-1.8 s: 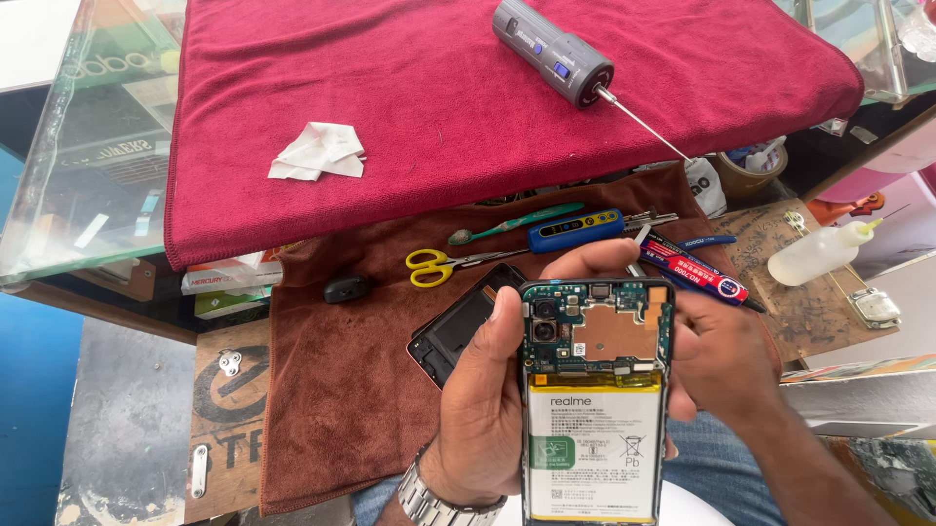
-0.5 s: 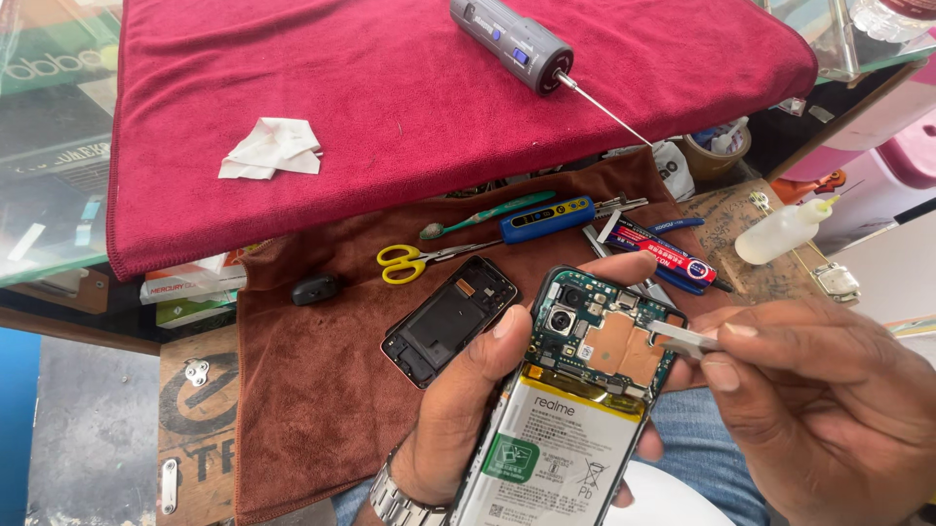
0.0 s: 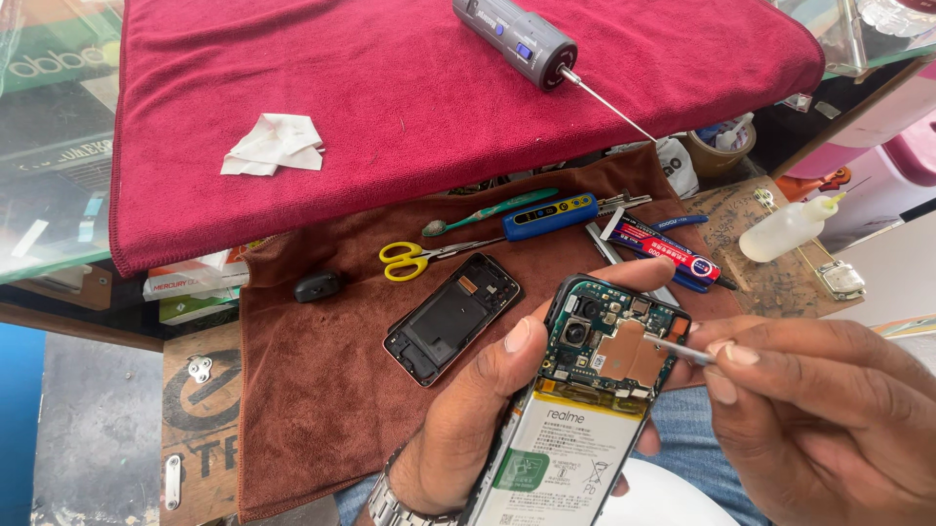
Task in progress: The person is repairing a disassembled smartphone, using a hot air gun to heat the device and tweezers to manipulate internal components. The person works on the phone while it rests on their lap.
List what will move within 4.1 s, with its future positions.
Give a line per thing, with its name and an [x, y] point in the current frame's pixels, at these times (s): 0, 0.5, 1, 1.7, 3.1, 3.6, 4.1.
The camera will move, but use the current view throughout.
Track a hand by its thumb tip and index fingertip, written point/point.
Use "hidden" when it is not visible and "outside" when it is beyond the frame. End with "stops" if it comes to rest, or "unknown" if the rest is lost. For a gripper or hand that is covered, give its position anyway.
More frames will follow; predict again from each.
opened Realme smartphone: [573, 419] [569, 422] [572, 424] [573, 423] [580, 427] [532, 406] [532, 395]
left hand: [523, 325]/[637, 279] [521, 318]/[640, 271] [528, 324]/[640, 281] [521, 321]/[642, 274] [515, 324]/[635, 272] [445, 304]/[565, 259] [442, 291]/[570, 252]
right hand: [719, 366]/[739, 345] [707, 367]/[725, 338] [700, 369]/[711, 342] [702, 371]/[729, 345] [736, 365]/[751, 336] [612, 322]/[613, 305] [645, 324]/[638, 319]

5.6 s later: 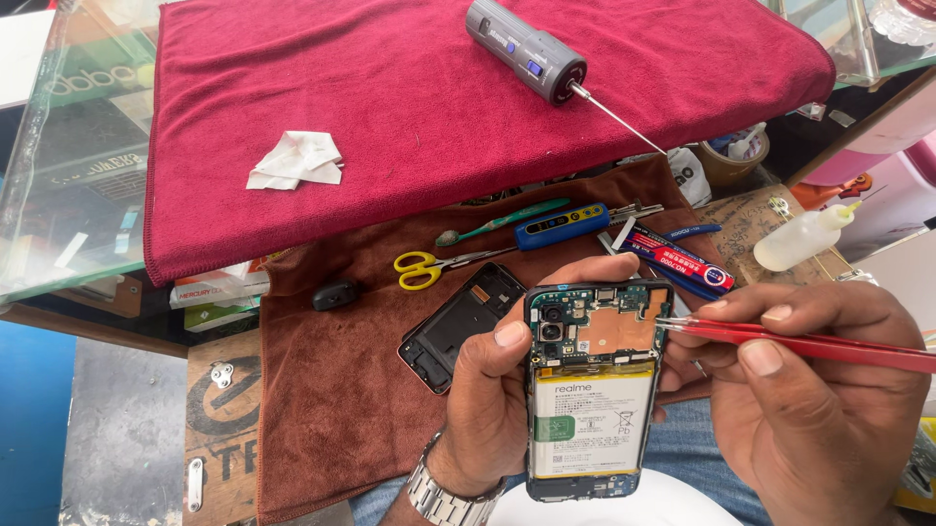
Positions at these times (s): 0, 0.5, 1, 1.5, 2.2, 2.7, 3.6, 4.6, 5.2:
opened Realme smartphone: [592, 392] [595, 392] [592, 394] [593, 395] [593, 390] [591, 404] [586, 401] [564, 383] [576, 407]
red tweezers: [801, 343] [803, 346] [803, 354] [802, 348] [793, 313] [796, 366] [794, 357] hidden hidden
left hand: [519, 323]/[626, 263] [523, 322]/[628, 270] [521, 324]/[629, 267] [521, 321]/[628, 264] [529, 323]/[619, 264] [524, 300]/[627, 282] [526, 294]/[624, 279] [493, 278]/[586, 250] [517, 300]/[619, 289]
right hand: [764, 345]/[778, 337] [762, 348]/[781, 343] [760, 352]/[780, 343] [750, 352]/[762, 338] [751, 315]/[745, 307] [772, 371]/[769, 326] [760, 351]/[763, 324] [628, 344]/[635, 335] [752, 314]/[760, 257]

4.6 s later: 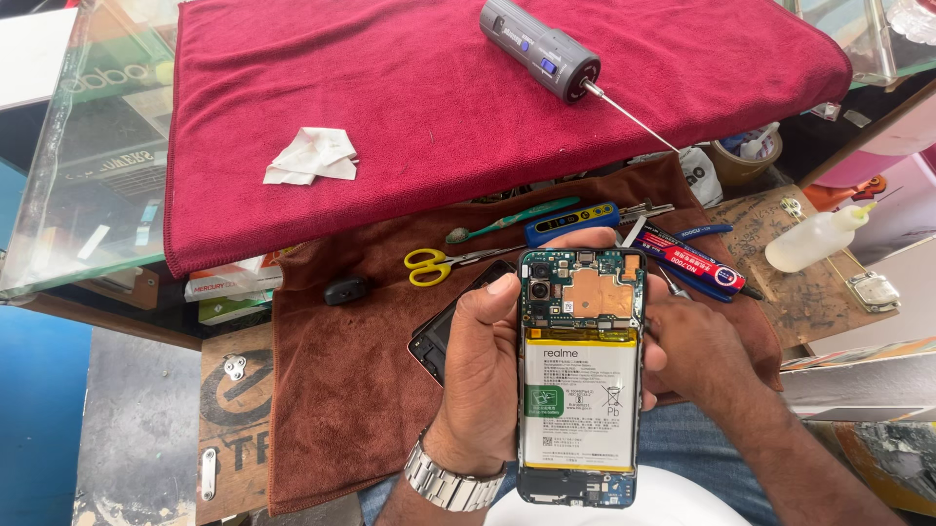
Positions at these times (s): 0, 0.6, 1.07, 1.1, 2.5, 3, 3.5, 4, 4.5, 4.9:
opened Realme smartphone: [579, 377] [591, 401] [583, 407] [585, 407] [428, 307] [424, 309] [419, 313] [417, 319] [425, 310] [426, 310]
flat metal pry tool: hidden [755, 287] [782, 276] [779, 291] [609, 365] [587, 366] [586, 364] [583, 364] stops
left hand: [509, 271]/[602, 244] [532, 293]/[635, 284] [533, 314]/[627, 294] [536, 315]/[627, 295] [287, 397]/[416, 252] [288, 387]/[408, 250] [293, 400]/[411, 247] [294, 407]/[411, 247] [307, 382]/[416, 243] [311, 380]/[415, 246]
right hand: [639, 341]/[646, 332] [770, 311]/[779, 254] [834, 312]/[814, 284] [840, 318]/[811, 281] [617, 390]/[623, 348] [602, 387]/[608, 346] [601, 386]/[608, 344] [598, 386]/[600, 345] [593, 391]/[593, 352] [593, 395]/[596, 353]

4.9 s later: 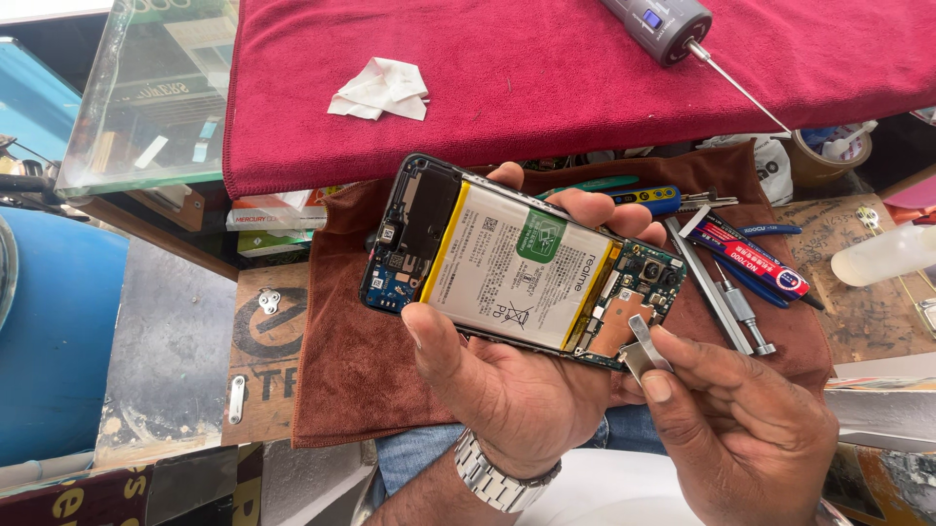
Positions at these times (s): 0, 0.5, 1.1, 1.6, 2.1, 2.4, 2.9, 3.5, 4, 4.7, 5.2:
opened Realme smartphone: [521, 263] [522, 263] [521, 257] [530, 265] [538, 258] [560, 266] [429, 228] [468, 235] [493, 239] [486, 250] [530, 324]
flat metal pry tool: [643, 349] [642, 349] [695, 335] [671, 323] [674, 316] [675, 315] [696, 275] [677, 295] stops
red tweezers: hidden hidden [648, 329] [648, 329] [648, 329] [648, 329] [648, 329] [648, 329] [636, 340] [796, 349] [918, 412]
small black phone component: hidden hidden hidden hidden [631, 336] [642, 345] [638, 307] stops
left hand: [396, 317]/[511, 194] [400, 313]/[509, 194] [399, 308]/[505, 191] [429, 316]/[507, 175] [460, 307]/[514, 175] [500, 320]/[541, 182] [329, 258]/[406, 153] [354, 265]/[444, 165] [372, 252]/[475, 172] [420, 286]/[485, 180] [549, 384]/[489, 205]
right hand: [659, 380]/[666, 337] [659, 382]/[661, 341] [707, 366]/[713, 322] [632, 368]/[655, 346] [629, 365]/[659, 342] [649, 359]/[671, 347] [705, 282]/[689, 281] [697, 325]/[709, 276] [640, 329]/[664, 333] [787, 367]/[790, 347] [757, 420]/[802, 394]

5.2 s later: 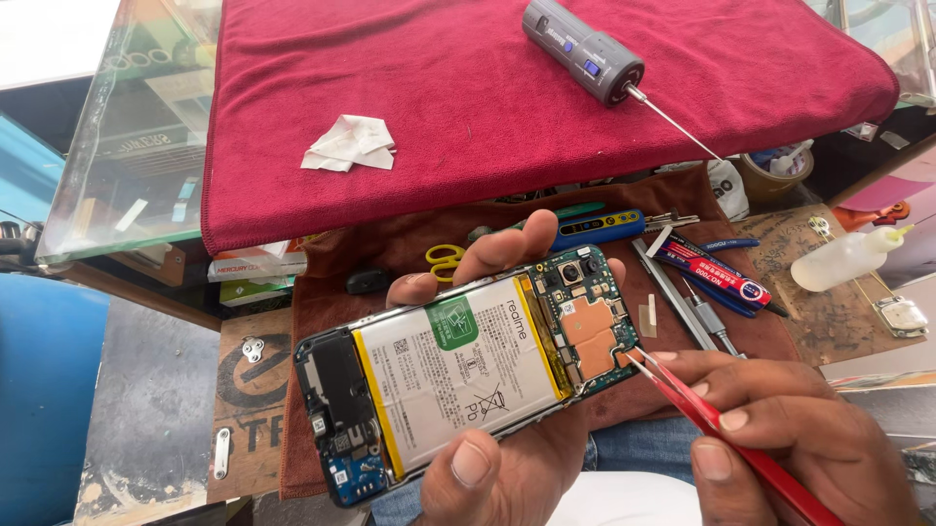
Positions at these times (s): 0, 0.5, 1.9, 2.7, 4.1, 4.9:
opened Realme smartphone: [465, 370] [482, 383] [483, 331] [493, 338] [525, 347] [520, 347]
red tweezers: [736, 443] [738, 440] [700, 443] [764, 426] [708, 425] [705, 420]
left hand: [476, 429]/[428, 258] [531, 447]/[459, 300] [465, 310]/[472, 244] [453, 343]/[483, 245] [502, 351]/[522, 263] [496, 349]/[519, 262]
right hand: [708, 439]/[744, 411] [679, 419]/[720, 393] [644, 416]/[675, 391] [751, 415]/[754, 357] [649, 387]/[669, 380] [642, 385]/[658, 368]

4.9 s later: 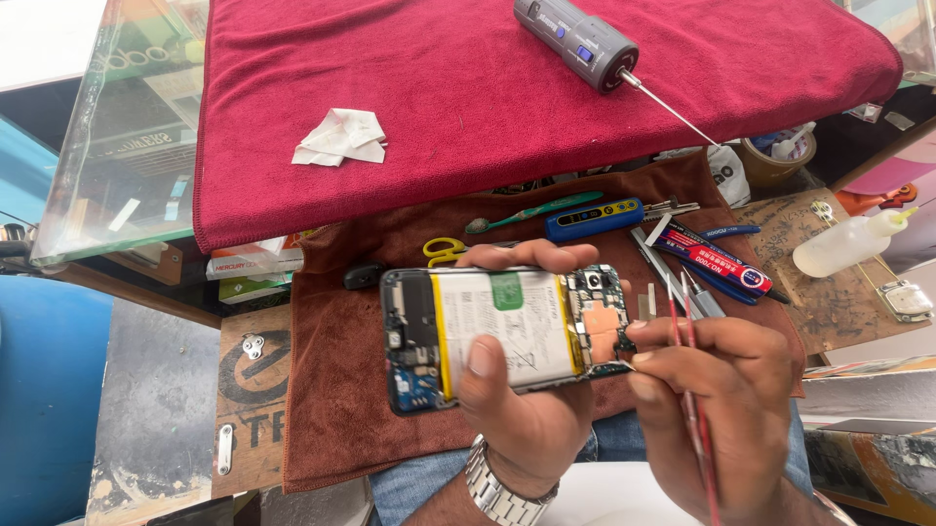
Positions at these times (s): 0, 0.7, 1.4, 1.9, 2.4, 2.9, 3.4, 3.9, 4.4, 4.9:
opened Realme smartphone: [506, 335] [498, 300] [481, 290] [497, 286] [495, 292] [490, 292] [492, 294] [492, 298] [518, 300] [527, 302]
red tweezers: [693, 402] [641, 462] [615, 467] [633, 463] [619, 473] [618, 467] [621, 467] [666, 434] [644, 440] [643, 441]
left hand: [480, 336]/[504, 249] [365, 282]/[526, 216] [368, 291]/[513, 208] [391, 274]/[543, 218] [385, 275]/[536, 224] [383, 280]/[529, 219] [385, 279]/[525, 216] [383, 310]/[536, 215] [421, 307]/[558, 221] [434, 292]/[568, 227]
right hand: [633, 370]/[648, 353] [626, 465]/[639, 438] [592, 470]/[602, 439] [594, 459]/[610, 434] [578, 482]/[597, 446] [582, 456]/[599, 441] [581, 461]/[604, 445] [593, 410]/[592, 367] [589, 393]/[607, 386] [595, 395]/[612, 385]

